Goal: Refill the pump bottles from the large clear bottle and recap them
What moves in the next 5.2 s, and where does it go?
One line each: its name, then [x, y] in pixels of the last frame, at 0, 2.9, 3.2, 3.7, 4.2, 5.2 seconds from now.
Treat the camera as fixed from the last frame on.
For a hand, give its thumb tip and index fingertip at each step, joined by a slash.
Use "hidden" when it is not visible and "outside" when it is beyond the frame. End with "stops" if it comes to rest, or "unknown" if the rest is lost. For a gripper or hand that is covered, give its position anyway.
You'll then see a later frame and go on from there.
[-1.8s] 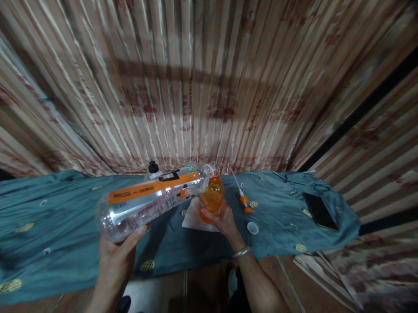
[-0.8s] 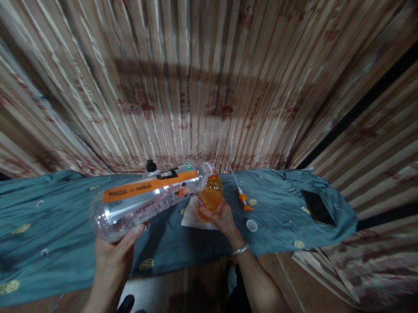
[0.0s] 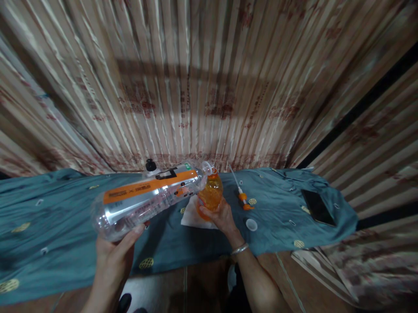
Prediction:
large clear bottle with orange label: [148, 201] [146, 201] [147, 201] [147, 201] [148, 201] [158, 197]
left hand: [146, 219]/[131, 198] [146, 219]/[132, 198] [147, 218]/[134, 200] [149, 217]/[136, 198] [149, 219]/[134, 198] [150, 221]/[138, 208]

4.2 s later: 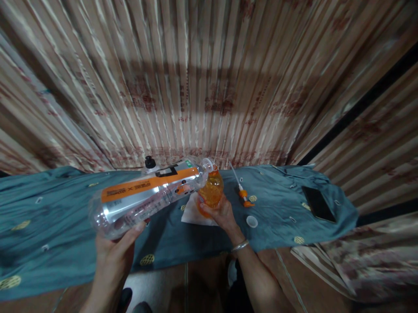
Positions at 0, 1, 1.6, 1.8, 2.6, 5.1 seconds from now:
large clear bottle with orange label: [148, 198] [158, 194] [153, 197] [152, 197] [150, 198] [148, 197]
left hand: [149, 217]/[133, 196] [150, 218]/[138, 206] [149, 217]/[137, 200] [148, 216]/[137, 202] [149, 218]/[136, 199] [151, 217]/[135, 199]

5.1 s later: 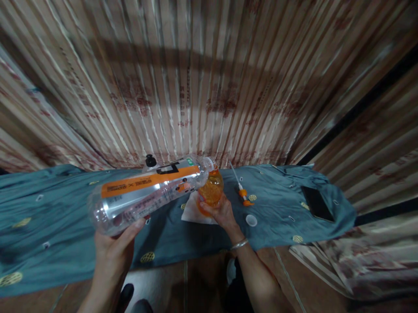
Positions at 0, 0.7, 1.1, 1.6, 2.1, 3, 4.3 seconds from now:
large clear bottle with orange label: [148, 195] [148, 195] [148, 194] [151, 196] [153, 197] [160, 200] [174, 204]
left hand: [151, 215]/[135, 197] [151, 214]/[137, 201] [152, 216]/[138, 203] [150, 216]/[139, 201] [143, 219]/[136, 197] [128, 220]/[139, 200] [160, 235]/[161, 211]

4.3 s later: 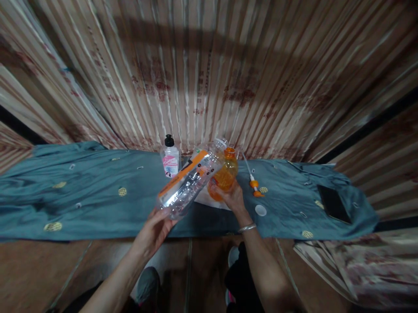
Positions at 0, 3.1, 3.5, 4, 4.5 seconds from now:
large clear bottle with orange label: [190, 181] hidden [139, 188] stops

